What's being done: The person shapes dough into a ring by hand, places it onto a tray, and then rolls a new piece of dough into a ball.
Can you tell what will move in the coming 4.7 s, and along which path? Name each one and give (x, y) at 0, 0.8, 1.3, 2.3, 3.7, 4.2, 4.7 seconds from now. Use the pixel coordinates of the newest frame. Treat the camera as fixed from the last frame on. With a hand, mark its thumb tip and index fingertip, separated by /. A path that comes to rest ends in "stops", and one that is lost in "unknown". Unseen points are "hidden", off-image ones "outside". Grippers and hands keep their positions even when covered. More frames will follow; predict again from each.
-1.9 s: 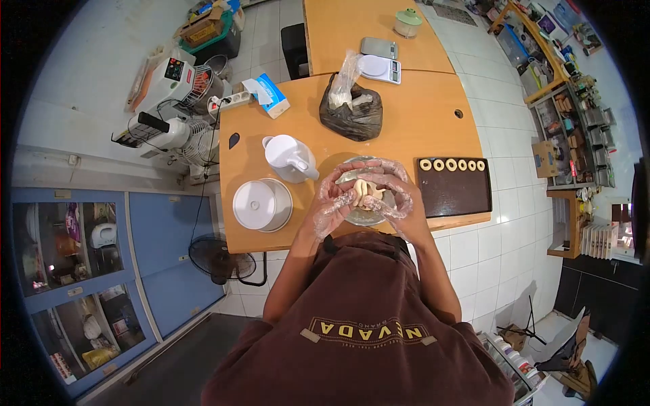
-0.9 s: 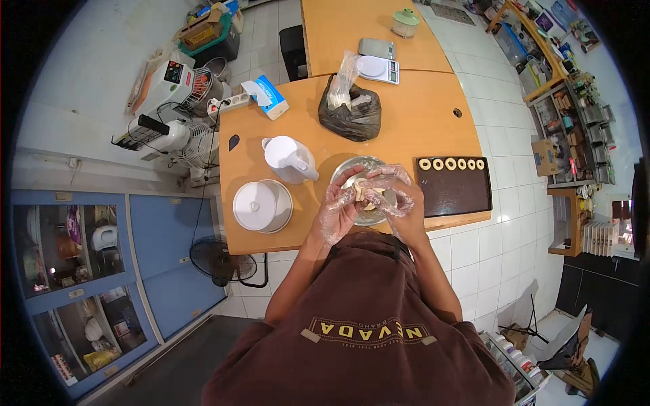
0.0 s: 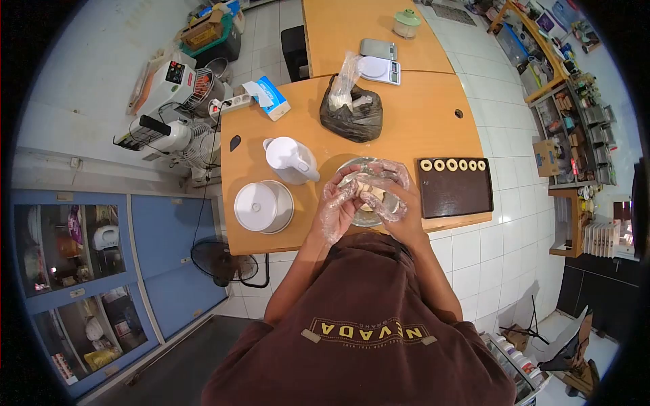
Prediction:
right hand: (366, 198)/(365, 180) (369, 194)/(371, 172) (365, 200)/(366, 182) (366, 201)/(368, 180) (371, 195)/(375, 175) (371, 192)/(376, 170) (375, 192)/(380, 168)

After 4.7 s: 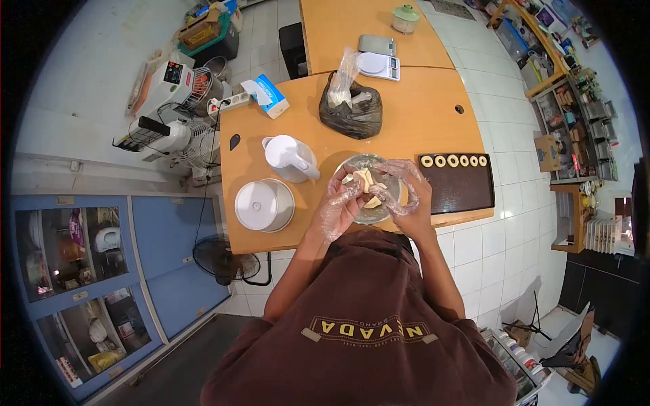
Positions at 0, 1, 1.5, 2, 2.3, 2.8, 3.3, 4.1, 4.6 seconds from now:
small piece of pale dough: (364, 180) (382, 194) (407, 201) (436, 195) (446, 192) (458, 191) (466, 203) (469, 195) (472, 180)
left hand: (357, 183)/(353, 170) (371, 196)/(375, 173) (399, 206)/(398, 186) (433, 205)/(425, 189) (444, 202)/(437, 185) (455, 190)/(450, 170) (466, 204)/(459, 181) (464, 196)/(459, 182) (470, 186)/(464, 170)
right hand: (375, 190)/(380, 166) (390, 206)/(396, 173) (411, 214)/(417, 177) (446, 204)/(448, 171) (457, 199)/(452, 171) (467, 200)/(470, 180) (476, 206)/(480, 195) (482, 201)/(485, 187) (489, 184)/(493, 171)

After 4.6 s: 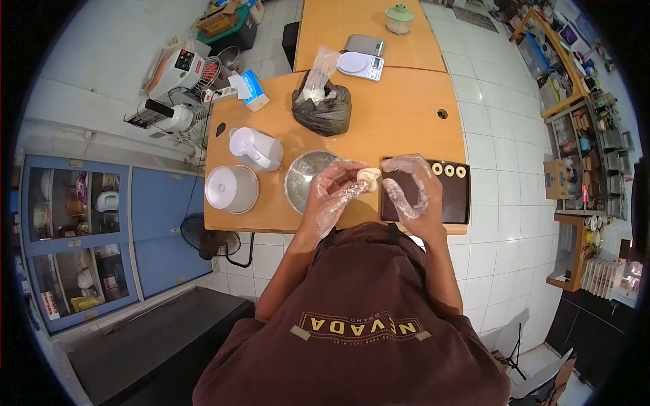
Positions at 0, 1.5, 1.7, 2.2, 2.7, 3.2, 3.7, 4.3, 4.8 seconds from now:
small piece of pale dough: (370, 179) (368, 183) (368, 185) (373, 186) (369, 186) (366, 185) (368, 192) (364, 180) (364, 183)
left hand: (362, 185)/(362, 167) (367, 192)/(368, 171) (368, 194)/(369, 173) (368, 191)/(372, 174) (353, 184)/(364, 170) (349, 183)/(360, 171) (359, 184)/(371, 179) (361, 185)/(362, 167) (356, 182)/(359, 168)

